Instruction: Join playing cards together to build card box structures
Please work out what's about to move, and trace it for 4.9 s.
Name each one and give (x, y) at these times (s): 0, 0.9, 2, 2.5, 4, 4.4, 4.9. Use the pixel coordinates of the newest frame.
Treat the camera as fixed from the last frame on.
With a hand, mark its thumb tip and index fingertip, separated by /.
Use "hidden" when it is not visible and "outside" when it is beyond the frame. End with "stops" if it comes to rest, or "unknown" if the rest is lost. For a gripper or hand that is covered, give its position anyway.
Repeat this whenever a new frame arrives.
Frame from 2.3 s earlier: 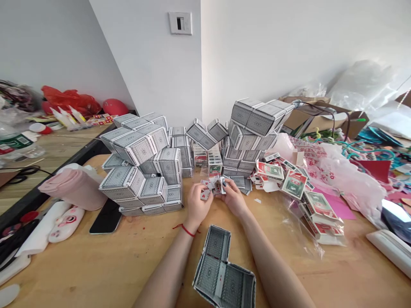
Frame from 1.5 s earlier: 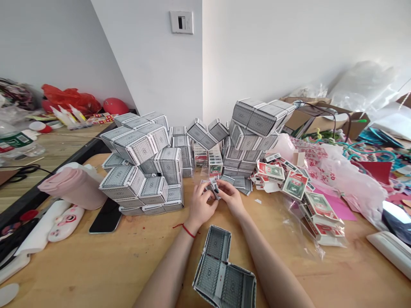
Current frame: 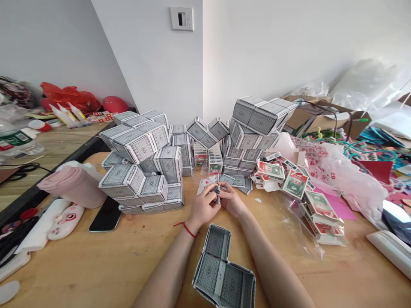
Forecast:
left hand: (216, 202)/(218, 204) (213, 193)/(210, 195) (213, 196)/(212, 182) (213, 198)/(213, 183) (210, 196)/(211, 181) (211, 191)/(209, 182) (204, 185)/(207, 197)
right hand: (219, 193)/(219, 185) (215, 198)/(221, 176) (221, 187)/(214, 189) (220, 188)/(215, 191) (216, 193)/(215, 188) (218, 190)/(218, 190) (224, 185)/(222, 187)

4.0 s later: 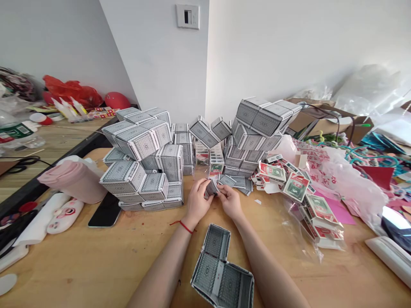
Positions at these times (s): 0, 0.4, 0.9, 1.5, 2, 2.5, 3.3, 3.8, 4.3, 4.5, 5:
folded interlocked playing card unit: (212, 187) (216, 188) (217, 189) (232, 181) stops
ten of diamonds playing card: hidden hidden hidden hidden hidden hidden (216, 193) (216, 192) (213, 190) (210, 188) (206, 179)
picture playing card: hidden hidden hidden hidden hidden (211, 194) (216, 184) (233, 182) (234, 180) (230, 182) (223, 184)
left hand: (211, 195)/(212, 181) (212, 191)/(210, 182) (205, 185)/(208, 196) (214, 197)/(213, 185) (215, 196)/(215, 191) (212, 197)/(215, 186) (211, 191)/(213, 189) (218, 199)/(217, 188) (215, 196)/(214, 185) (214, 193)/(211, 185) (205, 189)/(203, 184)
right hand: (217, 192)/(216, 188) (219, 190)/(218, 190) (225, 185)/(222, 187) (223, 189)/(224, 182) (221, 193)/(215, 187) (217, 195)/(212, 192) (223, 193)/(217, 187) (238, 185)/(237, 186) (233, 183)/(238, 187) (230, 183)/(234, 186) (226, 185)/(229, 177)

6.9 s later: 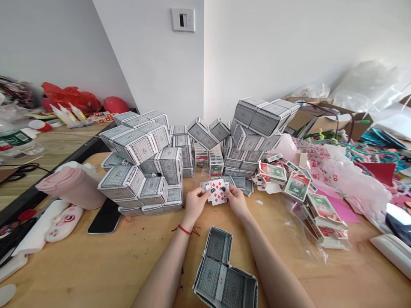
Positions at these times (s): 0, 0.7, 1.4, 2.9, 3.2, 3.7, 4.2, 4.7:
picture playing card: (209, 191) (207, 193) (207, 193) (209, 193) (225, 190) hidden hidden hidden
left hand: (210, 192)/(208, 199) (208, 192)/(210, 192) (208, 192)/(210, 192) (208, 193)/(211, 194) (212, 194)/(215, 190) (214, 194)/(214, 193) (212, 193)/(210, 196) (208, 191)/(209, 198)
right hand: (223, 189)/(221, 192) (220, 191)/(218, 194) (219, 194)/(218, 194) (222, 193)/(220, 191) (221, 193)/(220, 190) (220, 194)/(220, 193) (220, 195)/(220, 194) (216, 197)/(219, 196)

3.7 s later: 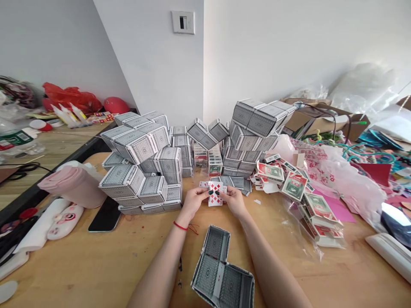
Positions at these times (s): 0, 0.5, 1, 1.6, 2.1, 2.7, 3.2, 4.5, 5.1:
left hand: (212, 193)/(213, 192) (210, 192)/(209, 195) (206, 190)/(208, 197) (205, 189)/(206, 200) (209, 193)/(210, 198) (212, 196)/(214, 197) (213, 197)/(215, 197) (209, 192)/(208, 202) (205, 190)/(206, 198)
right hand: (219, 193)/(219, 193) (218, 194)/(218, 193) (214, 197)/(218, 196) (217, 193)/(214, 195) (217, 192)/(214, 194) (221, 191)/(219, 183) (224, 188)/(221, 188) (220, 188)/(216, 193) (217, 190)/(215, 191)

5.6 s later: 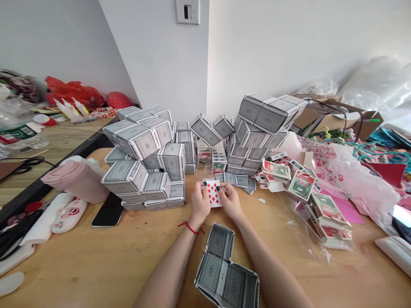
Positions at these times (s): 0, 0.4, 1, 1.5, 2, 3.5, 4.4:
right hand: (219, 188)/(217, 188) (219, 189)/(221, 191) (217, 190)/(220, 190) (220, 189)/(220, 186) (220, 189)/(219, 185) (217, 191)/(218, 193) (214, 192)/(215, 196)

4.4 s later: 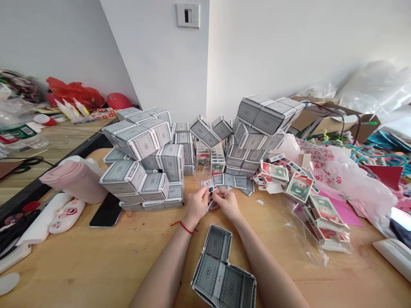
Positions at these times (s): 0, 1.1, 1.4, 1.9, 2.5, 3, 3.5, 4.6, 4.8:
ten of diamonds playing card: (211, 199) (213, 195) (215, 194) (216, 191) (216, 191) (214, 188) (214, 191) stops
left hand: (209, 192)/(211, 195) (210, 191)/(213, 189) (212, 194)/(215, 192) (212, 196)/(216, 190) (213, 194)/(212, 198) (211, 190)/(206, 182) (207, 190)/(210, 185) (205, 193)/(212, 188) (205, 194)/(213, 188)
right hand: (212, 194)/(214, 198) (217, 191)/(215, 190) (222, 191)/(216, 190) (222, 189)/(220, 187) (223, 193)/(218, 190) (224, 188)/(220, 187) (221, 189)/(218, 183) (224, 190)/(219, 189) (225, 190)/(221, 188)

